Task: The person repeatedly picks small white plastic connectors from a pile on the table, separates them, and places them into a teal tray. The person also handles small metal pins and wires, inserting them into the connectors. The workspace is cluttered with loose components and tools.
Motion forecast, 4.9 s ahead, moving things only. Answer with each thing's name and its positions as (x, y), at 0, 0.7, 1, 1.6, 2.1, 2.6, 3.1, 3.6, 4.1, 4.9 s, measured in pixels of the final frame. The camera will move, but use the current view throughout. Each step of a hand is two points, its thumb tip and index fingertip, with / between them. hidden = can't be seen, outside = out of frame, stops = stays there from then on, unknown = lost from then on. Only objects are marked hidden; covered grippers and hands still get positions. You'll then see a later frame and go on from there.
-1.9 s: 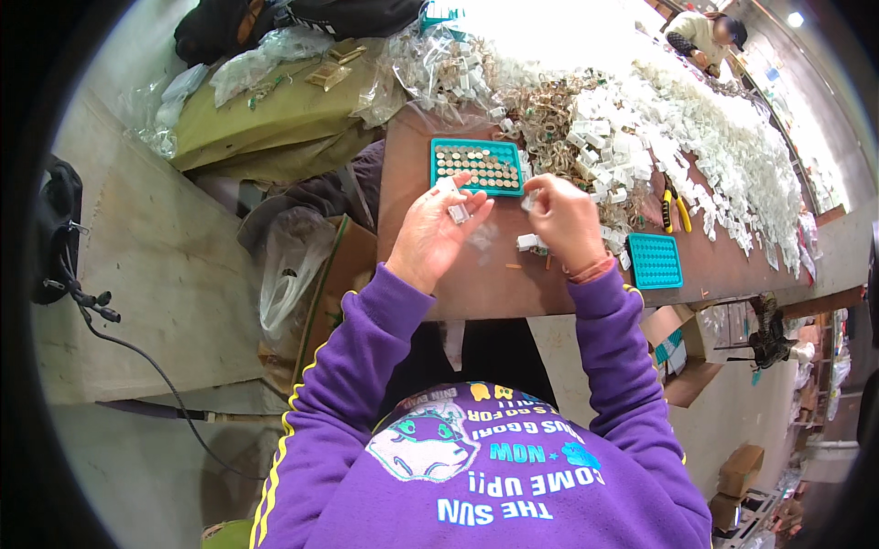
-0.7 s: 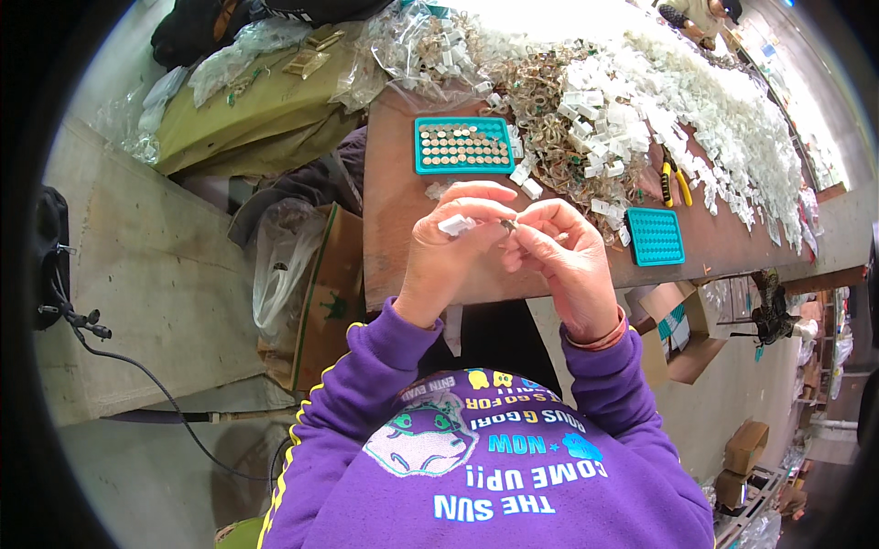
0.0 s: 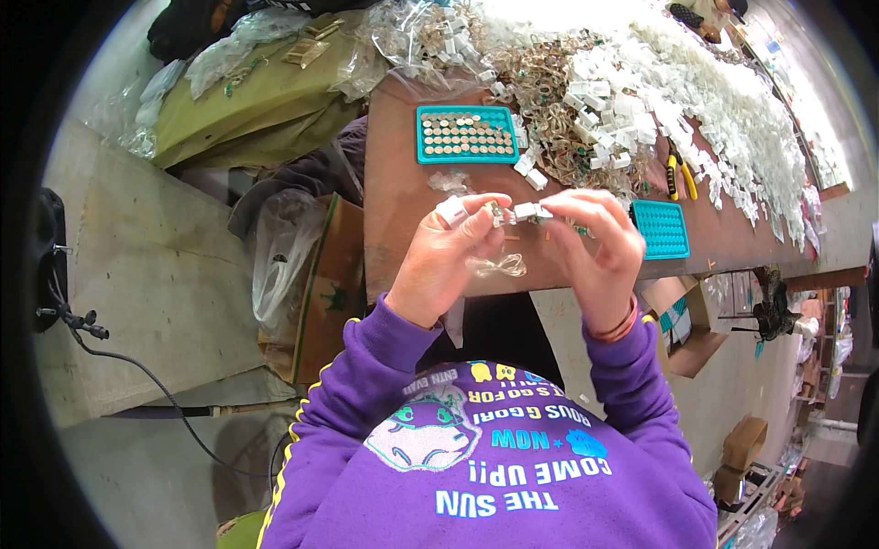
white hinged plastic battery case: (452, 211) (471, 224) (465, 232) (472, 236) (472, 234) (467, 234) (453, 229) (458, 232) stops
coiled wire with green circuit board: (497, 264) (502, 289) (497, 306) (502, 306) (507, 294) (523, 297) (529, 282) (514, 290) (510, 292) (513, 228)
left hand: (486, 209)/(505, 200) (504, 226)/(530, 226) (506, 246)/(533, 244) (511, 245)/(534, 248) (508, 231)/(536, 231) (513, 236)/(530, 228) (502, 234)/(508, 216) (500, 228)/(520, 223) (504, 235)/(518, 234) (478, 227)/(487, 206)
right hand: (543, 227)/(548, 203) (539, 257)/(525, 240) (538, 270)/(525, 246) (540, 252)/(529, 233) (535, 255)/(531, 234) (537, 251)/(540, 236) (522, 255)/(531, 230) (522, 250)/(524, 233) (528, 250)/(530, 240) (515, 238)/(519, 226)

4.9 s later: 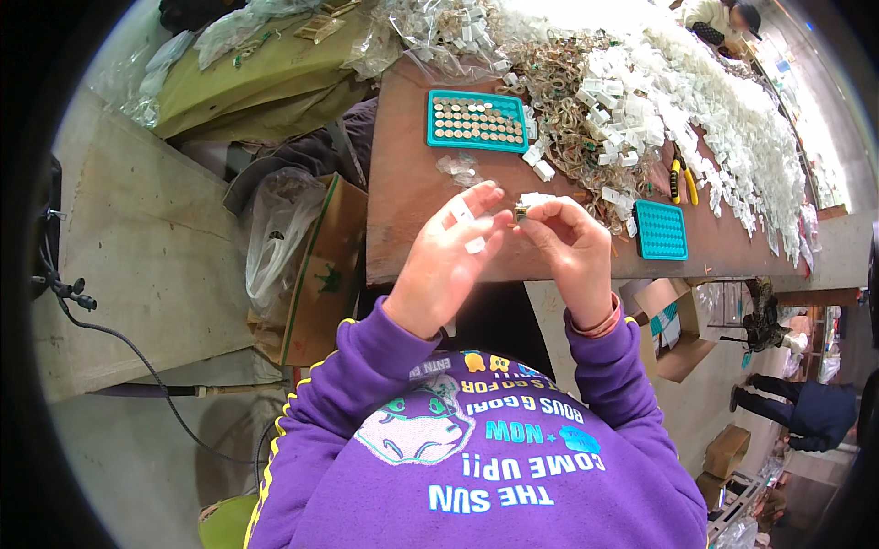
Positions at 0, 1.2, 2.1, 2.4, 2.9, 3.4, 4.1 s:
white hinged plastic battery case: (466, 220) (519, 257) (480, 219) (482, 221) (477, 214) (466, 139) (468, 137)
coiled wire with green circuit board: (521, 215) (514, 332) (503, 276) (495, 275) (481, 273) (483, 190) (478, 191)
left hand: (486, 212)/(495, 192) (506, 280)/(500, 259) (488, 234)/(473, 230) (486, 240)/(472, 231) (464, 220)/(466, 220) (451, 143)/(458, 142) (452, 143)/(459, 140)
right hand: (522, 226)/(526, 214) (511, 278)/(513, 263) (505, 259)/(500, 252) (503, 256)/(505, 248) (485, 253)/(487, 251) (549, 138)/(545, 128) (522, 111)/(516, 106)

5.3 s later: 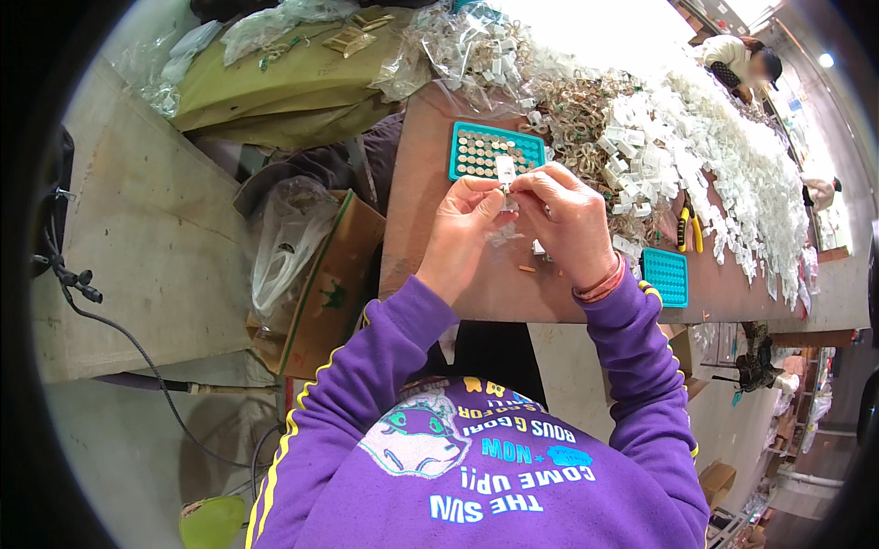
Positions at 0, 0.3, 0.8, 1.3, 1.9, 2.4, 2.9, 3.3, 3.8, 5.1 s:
white hinged plastic battery case: (505, 177) (512, 180) (513, 182) (509, 179) (499, 176) (509, 187) (496, 178) (512, 196) (499, 202) (483, 179)
left hand: (496, 193)/(496, 185) (498, 194)/(500, 187) (495, 192)/(500, 187) (489, 192)/(498, 188) (481, 182)/(489, 177) (495, 192)/(500, 187) (481, 189)/(489, 183) (494, 192)/(511, 182) (482, 187)/(500, 180) (464, 183)/(467, 170)
right hand: (519, 196)/(519, 190) (520, 203)/(519, 197) (521, 201)/(514, 187) (513, 220)/(507, 199) (534, 164)/(533, 160) (519, 198)/(519, 189) (510, 204)/(509, 180) (512, 184)/(511, 170) (499, 213)/(499, 184) (526, 274)/(518, 258)

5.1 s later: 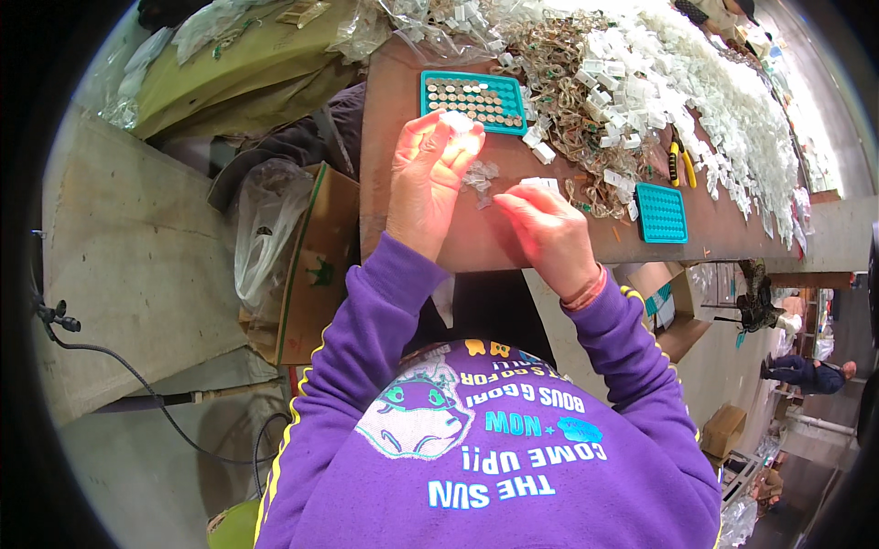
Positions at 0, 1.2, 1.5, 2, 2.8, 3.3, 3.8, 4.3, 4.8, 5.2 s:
white hinged plastic battery case: (457, 122) (494, 151) (502, 157) (509, 165) (505, 162) hidden hidden hidden hidden hidden
left hand: (438, 128)/(440, 116) (475, 141)/(492, 132) (488, 145)/(507, 137) (500, 156)/(512, 147) (491, 153)/(505, 144) (551, 164)/(572, 149) (500, 49)/(497, 33) (465, 2)/(466, 3) (508, 55)/(509, 51) (490, 37)/(492, 34)
right hand: (516, 219)/(505, 203) (524, 165)/(519, 150) (527, 156)/(517, 132) (527, 160)/(523, 141) (522, 162)/(527, 155) (593, 205)/(596, 199) (616, 256)/(614, 254) (598, 257)/(598, 254) (585, 260)/(584, 259) (586, 261)/(585, 259)

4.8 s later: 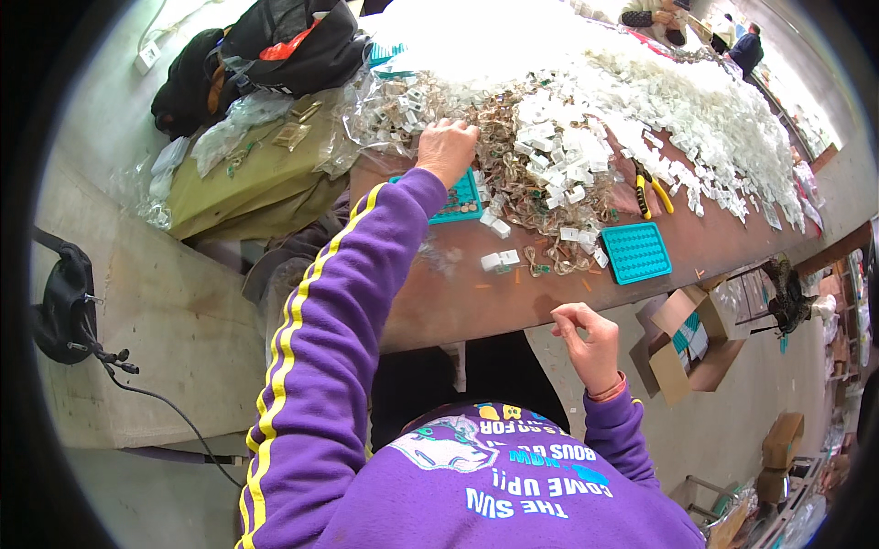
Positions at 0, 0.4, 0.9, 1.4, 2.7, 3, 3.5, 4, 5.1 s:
white hinged plastic battery case: (494, 224) (494, 224) (494, 224) (494, 224) (492, 231) (480, 261) (476, 256) (491, 288) (455, 278)
coiled wire with green circuit board: hidden (450, 138) (528, 245) (535, 266) (536, 288) (512, 296) (500, 309) (493, 352) hidden
left hand: (465, 141)/(467, 137) (442, 132)/(444, 129) (497, 255)/(506, 236) (509, 272)/(510, 261) (475, 217)/(482, 217) (466, 254)/(471, 239) (473, 273)/(471, 260) (491, 313)/(483, 299) (470, 293)/(456, 289)
right hand: (559, 316)/(558, 314) (560, 316)/(559, 315) (535, 251)/(529, 225) (551, 261)/(557, 243) (554, 262)/(540, 259) (523, 255)/(510, 254) (499, 271)/(489, 271) (493, 300)/(491, 303) (486, 304)/(489, 295)

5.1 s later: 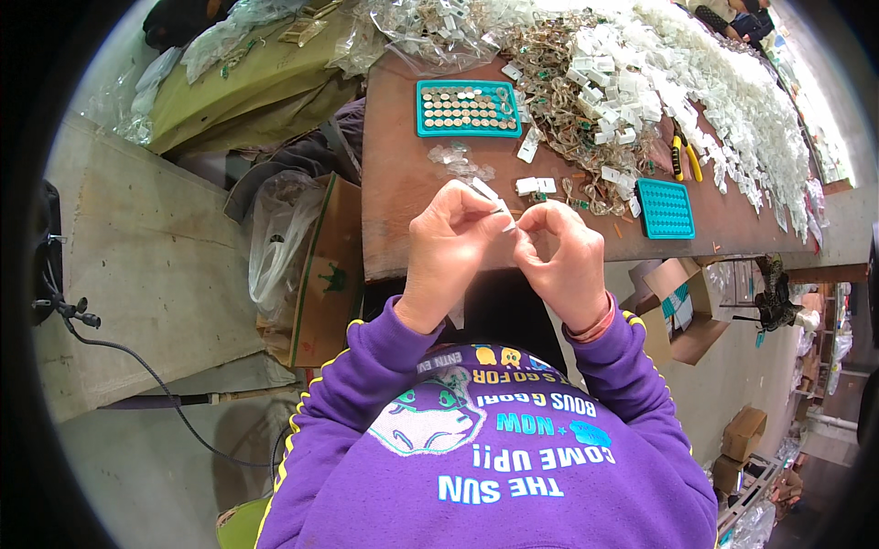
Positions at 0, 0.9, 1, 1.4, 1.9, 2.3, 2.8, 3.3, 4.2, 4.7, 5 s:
white hinged plastic battery case: (492, 199) (437, 143) (448, 139) (453, 139) (455, 139) (459, 137) (466, 136) (472, 141) (464, 139) (471, 141) (477, 144)
coiled wire with green circuit board: hidden (468, 178) (474, 179) (478, 181) (474, 187) (474, 186) (474, 192) (474, 195) (476, 189) (476, 195) (475, 201)
silver button cell battery: hidden hidden hidden hidden hidden (504, 119) (479, 144) (475, 149) (472, 154) (480, 156) hidden
silver button cell battery: hidden hidden hidden hidden hidden hidden hidden hidden (505, 128) (495, 136) (480, 148)
left hand: (506, 219)/(491, 211) (422, 145)/(428, 142) (436, 141)/(443, 140) (441, 142)/(446, 143) (444, 143)/(451, 141) (448, 143)/(455, 140) (458, 148)/(457, 141) (463, 147)/(465, 145) (450, 142)/(460, 140) (462, 147)/(465, 143) (469, 151)/(473, 147)
right hand: (521, 233)/(528, 224) (525, 123)/(523, 115) (525, 116)/(523, 112) (518, 119)/(516, 116) (517, 114)/(510, 112) (514, 120)/(509, 116) (492, 149)/(491, 141) (494, 149)/(482, 135) (514, 131)/(515, 126) (503, 139)/(502, 127) (491, 148)/(487, 140)

